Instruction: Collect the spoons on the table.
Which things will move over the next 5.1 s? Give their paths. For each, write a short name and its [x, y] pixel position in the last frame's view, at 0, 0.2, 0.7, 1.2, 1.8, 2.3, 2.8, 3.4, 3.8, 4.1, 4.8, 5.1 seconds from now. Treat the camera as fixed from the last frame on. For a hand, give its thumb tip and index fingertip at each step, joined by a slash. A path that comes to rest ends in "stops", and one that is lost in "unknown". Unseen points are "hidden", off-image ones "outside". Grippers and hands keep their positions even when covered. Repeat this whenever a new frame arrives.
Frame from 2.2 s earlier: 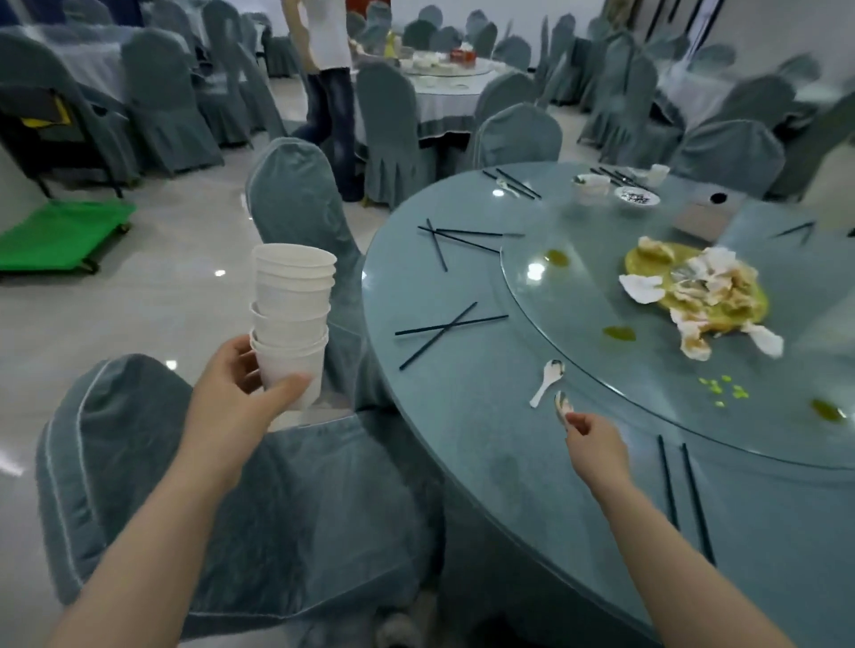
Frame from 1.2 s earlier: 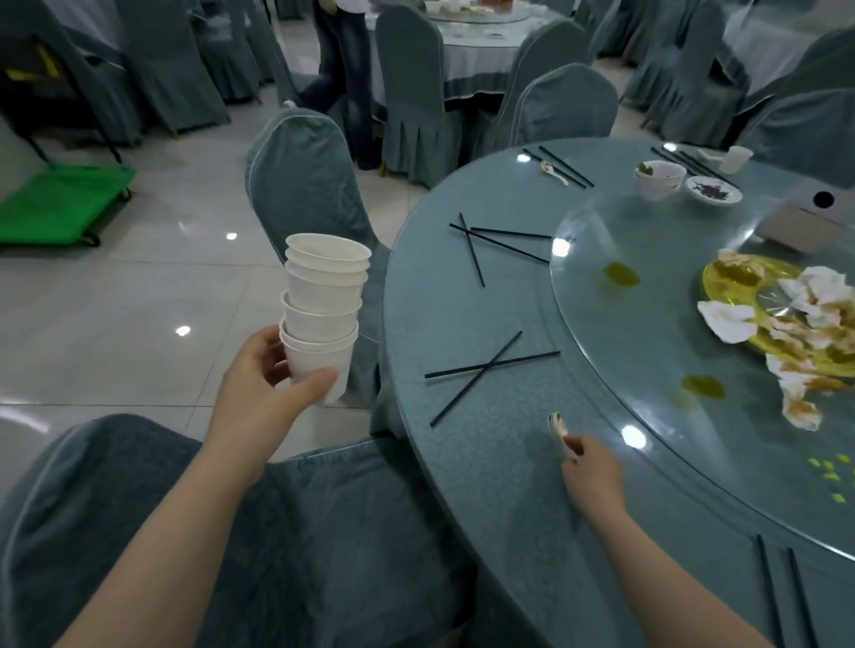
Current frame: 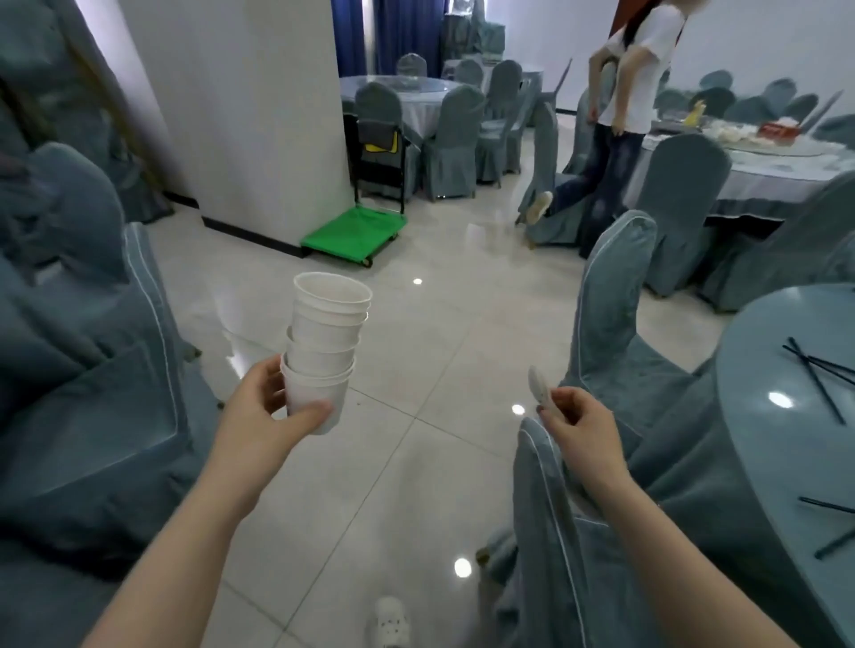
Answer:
stack of white paper cups: [325, 350] [340, 278] [412, 200] [484, 160] [604, 142] [662, 147] [717, 141] [852, 156] outside outside outside outside
white ceramic spoon: [542, 393] [506, 337] [513, 270] [566, 216] [675, 197] [706, 190] [749, 194] [834, 230] outside outside outside outside
white ceramic spoon: [544, 395] [507, 339] [512, 271] [564, 215] [673, 195] [703, 188] [746, 192] [832, 228] outside outside outside outside
left hand: [329, 404]/[303, 357] [341, 321]/[322, 285] [408, 235]/[400, 211] [477, 184]/[476, 168] [593, 163]/[597, 147] [649, 165]/[657, 151] [700, 157]/[712, 147] [826, 172]/[845, 163] outside outside outside outside
right hand: [538, 408]/[539, 397] [504, 350]/[506, 342] [519, 281]/[514, 273] [565, 226]/[564, 217] [671, 209]/[671, 198] [702, 201]/[700, 191] [743, 204]/[743, 195] [828, 235]/[829, 232] outside outside outside outside

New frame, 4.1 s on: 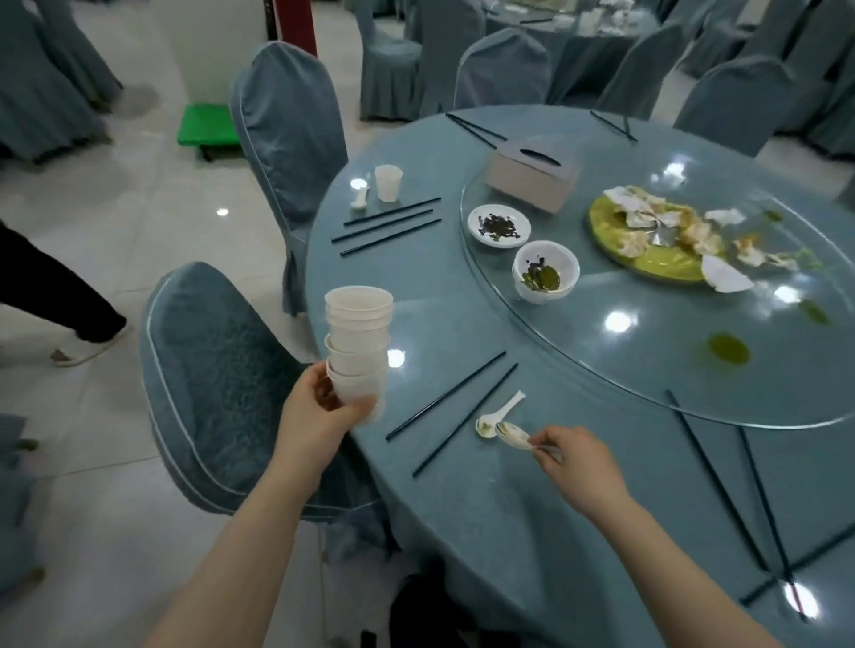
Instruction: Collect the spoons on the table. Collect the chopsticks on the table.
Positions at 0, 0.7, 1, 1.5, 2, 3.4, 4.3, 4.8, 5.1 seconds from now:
stack of white paper cups: [358, 350] [382, 337] [401, 326] [429, 318] [455, 286] [587, 292] stops
white ceramic spoon: [520, 438] [493, 421] [498, 415] [570, 354] [597, 349] [708, 385] [686, 371] stops
white ceramic spoon: [520, 441] [494, 423] [499, 417] [570, 356] [597, 350] [707, 385] [686, 372] stops
white ceramic spoon: [497, 417] [497, 417] [497, 419] [569, 358] [595, 351] [707, 386] [686, 373] stops
three black chopsticks: [761, 528] [761, 528] [761, 528] [761, 528] [761, 528] [761, 528] [761, 528] [757, 529] [719, 523]
left hand: [372, 401]/[349, 366] [387, 383]/[363, 354] [404, 373]/[380, 341] [429, 364]/[408, 334] [452, 328]/[433, 301] [582, 331]/[569, 296] [547, 339]/[547, 303] [488, 384]/[460, 348] [478, 405]/[454, 383]
right hand: [533, 446]/[528, 439] [512, 430]/[508, 420] [525, 429]/[521, 422] [589, 381]/[581, 367] [615, 381]/[605, 366] [718, 412]/[710, 404] [730, 501]/[791, 519] [753, 545]/[779, 540] [756, 582]/[744, 545]

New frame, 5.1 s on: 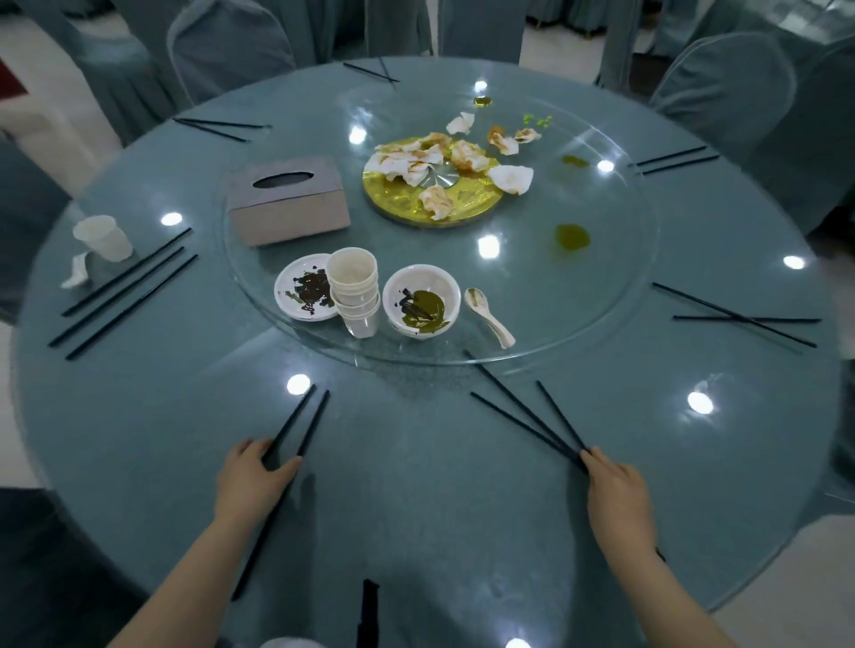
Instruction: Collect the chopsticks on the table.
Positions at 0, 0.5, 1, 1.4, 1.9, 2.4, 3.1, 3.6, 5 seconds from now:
pair of black chopsticks: [281, 474] [285, 482] [281, 484] [284, 484] [256, 445] [286, 432] [296, 419] [334, 413] [432, 344]
three black chopsticks: [566, 448] [525, 453] [502, 458] [494, 459] [451, 433] [414, 415] [363, 420] [351, 431] [413, 354]
left hand: [297, 462]/[267, 447] [283, 503]/[283, 466] [279, 495]/[266, 492] [278, 493]/[272, 483] [248, 453]/[251, 447] [280, 433]/[277, 430] [290, 419]/[293, 414] [334, 414]/[331, 410] [299, 527]/[246, 455]
right hand: [607, 488]/[591, 457] [551, 479]/[536, 454] [521, 463]/[516, 454] [524, 478]/[509, 458] [474, 442]/[463, 448] [409, 413]/[412, 431] [362, 429]/[365, 446] [344, 434]/[344, 464] [388, 378]/[376, 394]

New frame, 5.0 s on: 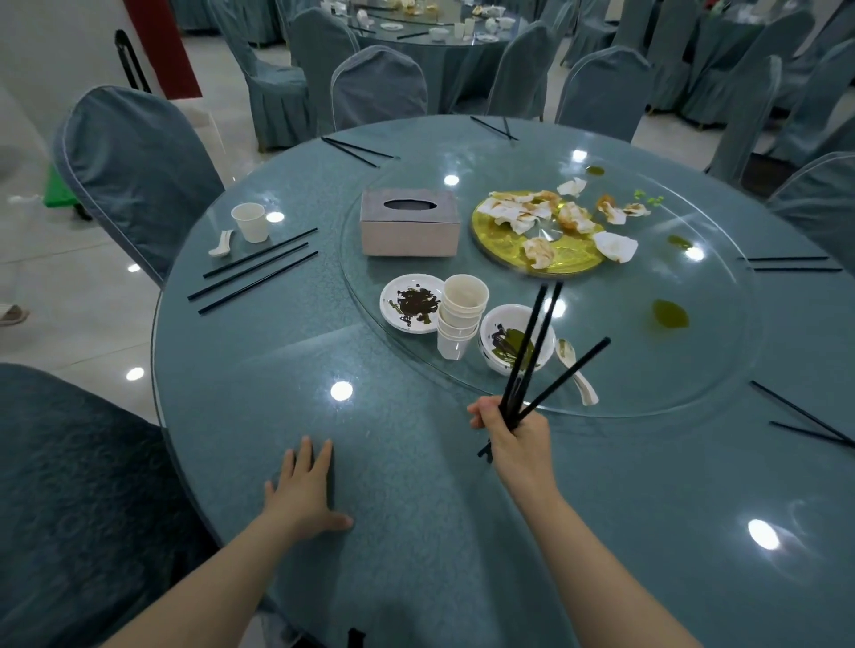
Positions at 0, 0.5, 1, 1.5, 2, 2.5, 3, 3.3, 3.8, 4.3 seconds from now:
pair of black chopsticks: [520, 381] [512, 439] [461, 438] [206, 469] outside outside outside [1, 205] [149, 275] [256, 281]
three black chopsticks: [524, 382] [513, 442] [464, 437] [208, 470] outside outside outside [1, 206] [148, 276] [256, 282]
left hand: [353, 519]/[322, 437] [348, 520]/[323, 438] [318, 476]/[313, 446] outside outside outside outside outside outside [141, 154]/[147, 144]
right hand: [483, 400]/[471, 411] [499, 407]/[491, 408] [433, 427]/[443, 451] [171, 404]/[173, 471] outside outside outside [2, 165]/outside [165, 250]/[157, 256] [263, 246]/[272, 270]

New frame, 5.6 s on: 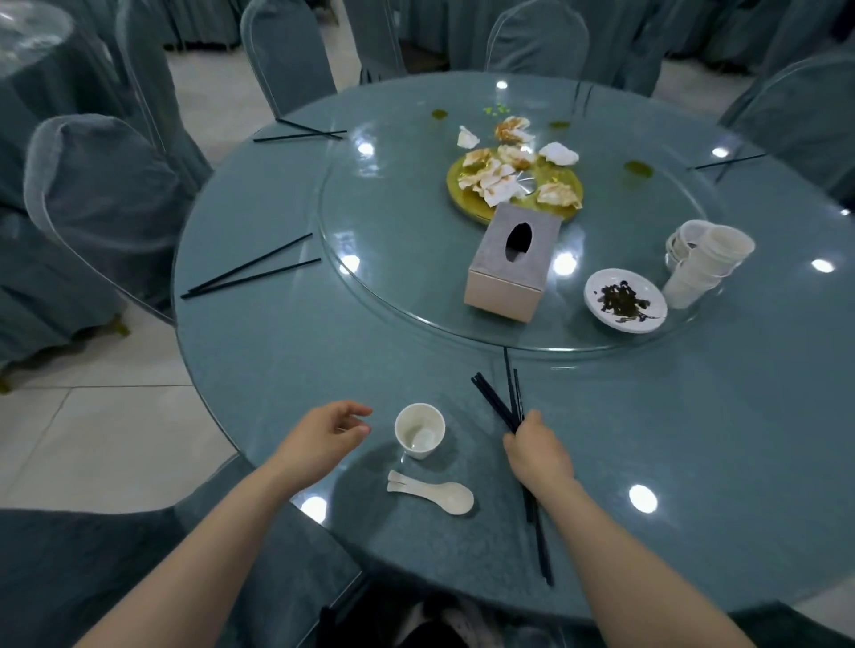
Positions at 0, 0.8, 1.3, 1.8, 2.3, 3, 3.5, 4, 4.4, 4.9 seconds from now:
nested white ceramic spoons: [433, 492] [433, 492] [433, 492] [445, 492] [415, 491] [304, 410] [414, 403] [421, 334] [404, 321] [419, 295]
single white paper cup: [419, 430] [419, 430] [419, 430] [419, 430] [419, 430] [404, 426] [424, 426] [430, 374] [415, 364] [423, 334]
pair of black chopsticks: [521, 461] [560, 400] [600, 402] [601, 429] [557, 454] [447, 446] [475, 439] [568, 378] [591, 382] [569, 371]
three black chopsticks: [522, 462] [562, 402] [601, 402] [603, 430] [558, 456] [448, 447] [477, 441] [569, 379] [592, 383] [570, 372]
three black chopsticks: [524, 454] [563, 397] [601, 404] [602, 428] [555, 452] [442, 444] [471, 437] [567, 376] [591, 379] [570, 368]
left hand: [363, 433]/[369, 417] [397, 447]/[401, 432] [395, 483]/[400, 466] [417, 506]/[420, 471] [387, 497]/[384, 501] [299, 437]/[287, 453] [401, 426]/[403, 418] [408, 360]/[402, 375] [395, 349]/[395, 365] [405, 321]/[414, 332]
right hand: [515, 431]/[525, 432] [543, 377]/[549, 380] [564, 379]/[573, 407] [569, 408]/[590, 439] [526, 428]/[533, 454] [427, 434]/[420, 434] [438, 406]/[441, 426] [577, 387]/[565, 364] [578, 377]/[579, 338] [559, 373]/[541, 344]

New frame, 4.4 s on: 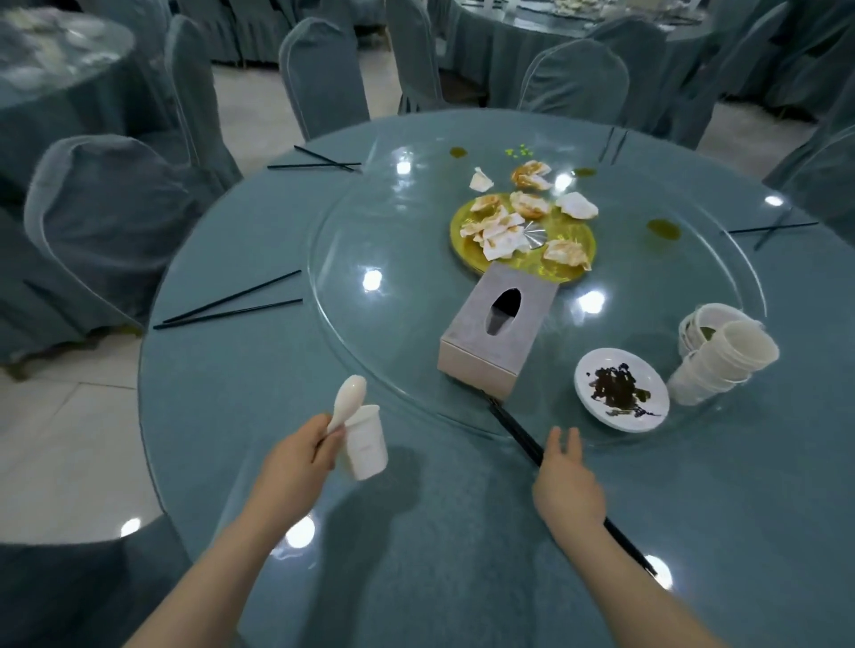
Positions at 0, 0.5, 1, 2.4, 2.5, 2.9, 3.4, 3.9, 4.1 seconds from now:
nested white ceramic spoons: [346, 402] [361, 379] [427, 345] [426, 317] [422, 321] [446, 340] [439, 337] [425, 333] [426, 337]
single white paper cup: [363, 442] [376, 410] [445, 369] [379, 299] [326, 241] stops
pair of black chopsticks: [568, 484] [541, 470] [625, 539] [611, 446] [605, 440] [578, 422] [543, 411] [533, 412] [533, 415]
three black chopsticks: [569, 485] [542, 472] [626, 541] [612, 448] [606, 441] [579, 423] [544, 412] [534, 413] [534, 416]
three black chopsticks: [566, 482] [540, 469] [624, 537] [610, 446] [604, 440] [576, 423] [540, 411] [530, 412] [530, 415]
round glass turntable with gold center: [522, 249] [521, 249] [519, 252] [519, 251] [518, 252] [520, 253] [498, 249] stops
left hand: [334, 431]/[329, 452] [347, 402]/[349, 421] [415, 369]/[420, 381] [398, 336]/[402, 323] [395, 342]/[399, 332] [412, 363]/[420, 335] [409, 368]/[409, 350] [416, 370]/[396, 341] [403, 368]/[391, 345]
right hand: [554, 475]/[562, 428] [528, 472]/[514, 431] [605, 527]/[588, 482] [608, 446]/[583, 424] [596, 435]/[575, 408] [567, 413]/[551, 383] [538, 405]/[520, 378] [526, 406]/[510, 377] [527, 408]/[508, 380]

